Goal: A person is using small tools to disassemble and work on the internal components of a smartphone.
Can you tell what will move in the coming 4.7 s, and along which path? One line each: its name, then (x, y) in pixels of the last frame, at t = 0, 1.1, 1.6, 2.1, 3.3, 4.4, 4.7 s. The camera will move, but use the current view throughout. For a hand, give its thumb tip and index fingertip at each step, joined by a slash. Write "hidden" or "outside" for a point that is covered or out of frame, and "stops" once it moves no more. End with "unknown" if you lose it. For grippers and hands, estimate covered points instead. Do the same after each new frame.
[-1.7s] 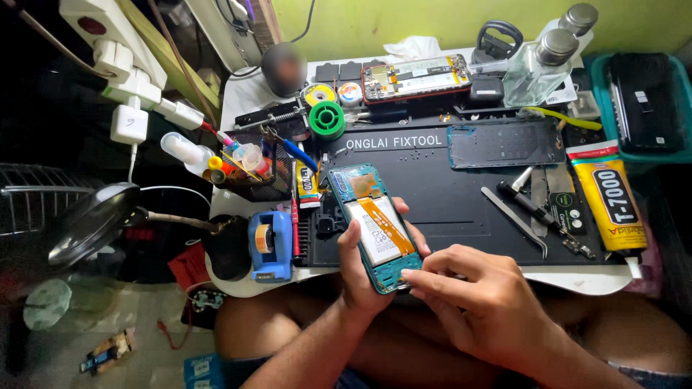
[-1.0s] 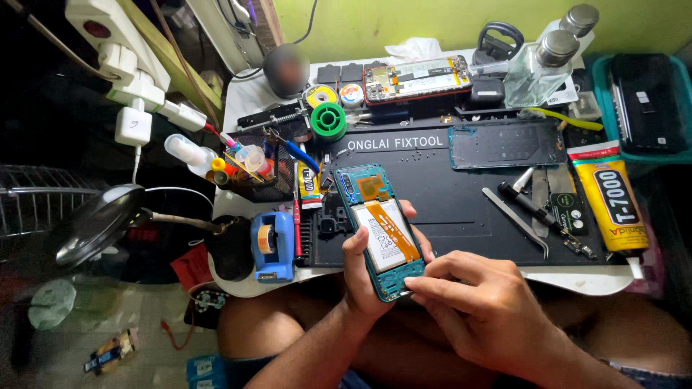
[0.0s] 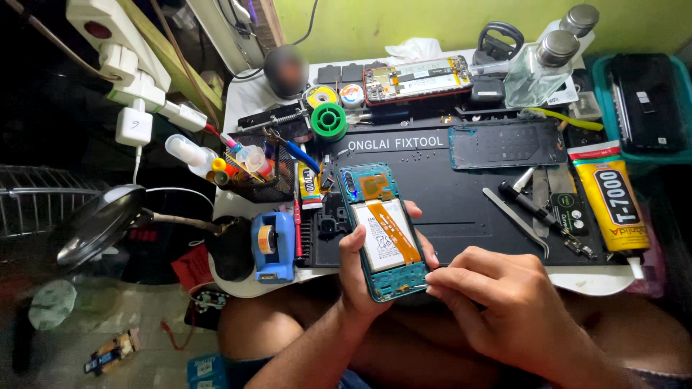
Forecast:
teal smartphone with exposed battery: (384, 232) (400, 236) (399, 235) (396, 232) (366, 227) (367, 217) (368, 216)
thin metal pry tool: (429, 284) (421, 295) (418, 295) (425, 291) (415, 282) (415, 265) (416, 264)
left hand: (363, 228)/(418, 213) (380, 225)/(441, 226) (378, 221)/(440, 222) (376, 218)/(436, 218) (343, 225)/(399, 201) (348, 215)/(400, 186) (349, 215)/(399, 186)
right hand: (435, 284)/(430, 284) (431, 293)/(422, 295) (425, 294)/(417, 294) (428, 299)/(413, 289) (421, 289)/(428, 287) (432, 266)/(427, 269) (423, 268)/(430, 266)

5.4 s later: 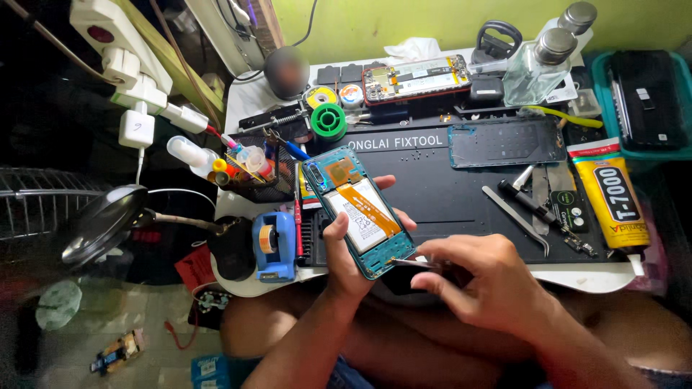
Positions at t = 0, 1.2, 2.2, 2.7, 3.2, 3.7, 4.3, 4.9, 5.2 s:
teal smartphone with exposed battery: (359, 213) (363, 212) (371, 215) (370, 216) (375, 217) (370, 216) (377, 224) (375, 226) (371, 225)
thin metal pry tool: (416, 264) (420, 262) (456, 221) (467, 217) (497, 198) (522, 182) (417, 277) stops
left hand: (345, 215)/(391, 182) (348, 212)/(396, 183) (351, 217)/(400, 183) (352, 218)/(401, 185) (363, 217)/(408, 192) (356, 215)/(403, 190) (358, 221)/(413, 200) (357, 225)/(413, 201) (356, 227)/(403, 201)
right hand: (414, 284)/(419, 260) (432, 260)/(424, 261) (458, 226)/(451, 228) (469, 213)/(467, 215) (528, 181)/(548, 187) (531, 213)/(522, 175) (428, 277)/(417, 273) (428, 282)/(418, 276) (424, 282)/(416, 276)

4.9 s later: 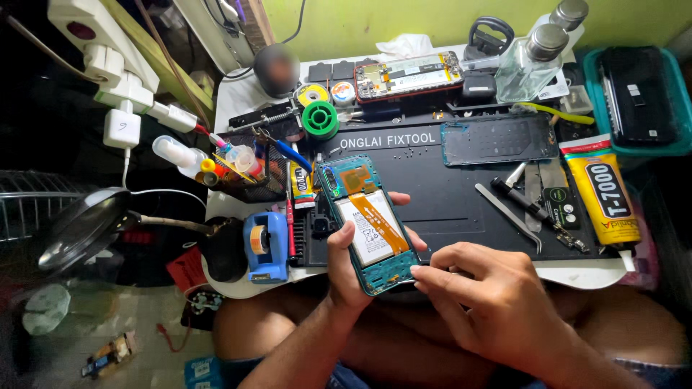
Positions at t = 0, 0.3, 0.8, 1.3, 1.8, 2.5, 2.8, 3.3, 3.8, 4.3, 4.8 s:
teal smartphone with exposed battery: (369, 226) (364, 225) (369, 226) (374, 228) (377, 229) (355, 225) (348, 227) (368, 232) (396, 239) (404, 240) (390, 234)
thin metal pry tool: (412, 281) (410, 279) (410, 281) (413, 283) (416, 285) (406, 275) (405, 271) (417, 281) (420, 298) (420, 297) (413, 291)
left hand: (350, 225)/(407, 200) (349, 228)/(397, 200) (351, 226)/(400, 202) (357, 226)/(405, 204) (359, 230)/(407, 206) (341, 229)/(371, 197) (338, 233)/(364, 198) (353, 234)/(400, 206) (380, 229)/(436, 226) (386, 226)/(430, 225) (373, 221)/(424, 216)
right hand: (423, 282)/(413, 276) (419, 282)/(411, 276) (417, 281)/(405, 277) (421, 285)/(409, 279) (426, 287)/(413, 283) (413, 278)/(404, 267) (413, 276)/(404, 262) (425, 279)/(419, 276) (427, 298)/(415, 294) (429, 296)/(413, 296) (418, 291)/(405, 288)

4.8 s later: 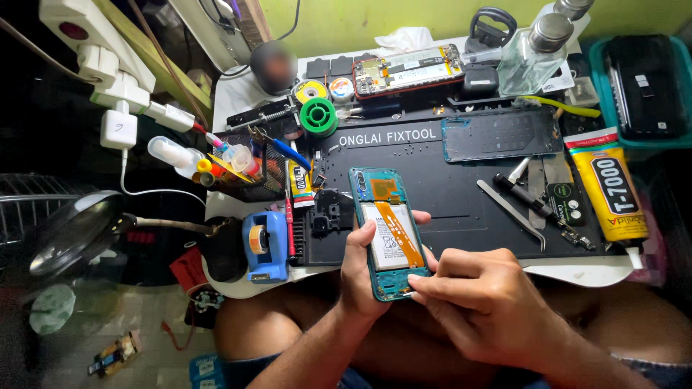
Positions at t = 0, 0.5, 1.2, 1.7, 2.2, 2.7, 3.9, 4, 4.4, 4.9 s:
teal smartphone with exposed battery: (390, 234) (379, 233) (359, 233) (361, 233) (359, 233) (358, 232) (346, 231) stops
thin metal pry tool: (414, 293) (419, 286) (414, 286) (414, 285) (411, 288) (408, 288) (411, 279) (410, 279) (410, 277) (419, 278)
left hand: (373, 221)/(426, 216) (362, 228)/(414, 209) (347, 237)/(381, 203) (345, 236)/(379, 201) (347, 238)/(381, 202) (345, 237)/(375, 201) (336, 240)/(358, 198) (336, 238)/(361, 197) stops
right hand: (419, 294)/(405, 290) (419, 295)/(404, 280) (418, 291)/(408, 276) (419, 290)/(406, 277) (415, 293)/(402, 279) (412, 293)/(399, 279) (417, 280)/(416, 283) (418, 282)/(415, 287) (419, 278)/(418, 281) (406, 302)/(417, 276)

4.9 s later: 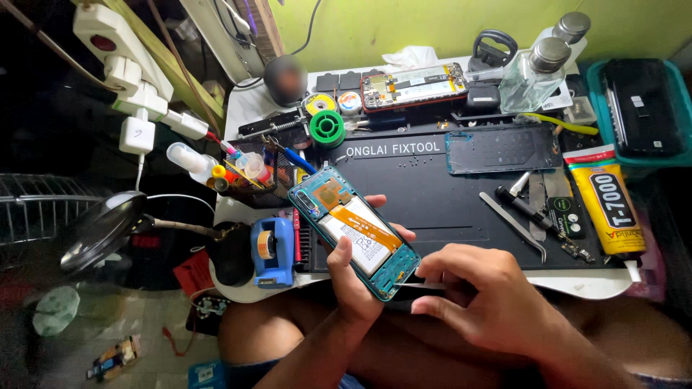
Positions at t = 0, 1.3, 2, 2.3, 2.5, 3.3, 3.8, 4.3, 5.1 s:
teal smartphone with exposed battery: (355, 233) (358, 232) (358, 232) (358, 232) (358, 231) (360, 233) (359, 232) (359, 231) (380, 239)
thin metal pry tool: (424, 285) (417, 286) (437, 271) hidden hidden hidden hidden hidden (441, 295)
left hand: (344, 239)/(370, 204) (346, 236)/(381, 202) (349, 237)/(383, 203) (351, 236)/(378, 202) (351, 237)/(380, 203) (352, 236)/(372, 203) (351, 235)/(373, 202) (350, 234)/(376, 204) (362, 241)/(412, 217)
right hand: (411, 309)/(422, 283) (411, 310)/(420, 284) (446, 270)/(436, 267) (460, 245)/(457, 245) (463, 240)/(456, 244) (493, 216)/(490, 210) (528, 208)/(525, 199) (536, 204)/(529, 184) (420, 309)/(407, 299)

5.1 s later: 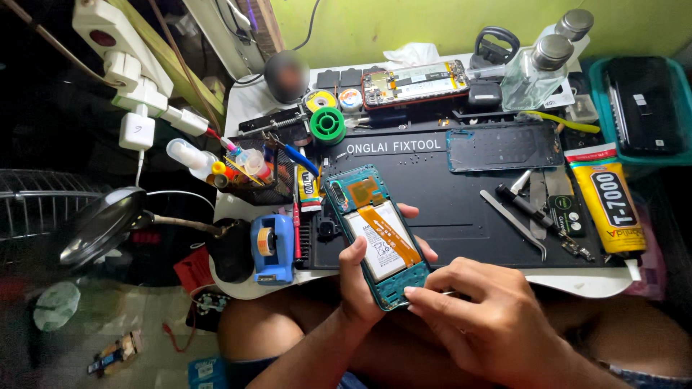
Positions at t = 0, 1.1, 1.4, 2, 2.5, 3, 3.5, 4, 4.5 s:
teal smartphone with exposed battery: (381, 237) (365, 235) (363, 235) (366, 235) (364, 234) (392, 234) (448, 282) (446, 302) (434, 303)
thin metal pry tool: (441, 294) (404, 294) (403, 292) (408, 291) (419, 282) hidden hidden hidden hidden
left hand: (362, 238)/(413, 215) (354, 240)/(384, 209) (352, 238)/(381, 207) (353, 238)/(388, 207) (353, 237)/(390, 207) (355, 242)/(421, 223) (395, 253)/(477, 242) (417, 249)/(498, 291) (409, 244)/(478, 293)
right hand: (421, 307)/(407, 298) (409, 298)/(400, 286) (407, 296)/(400, 282) (407, 299)/(405, 289) (421, 294)/(426, 289) (401, 298)/(430, 293) (445, 249)/(478, 183) (453, 245)/(460, 247) (444, 260)/(447, 257)

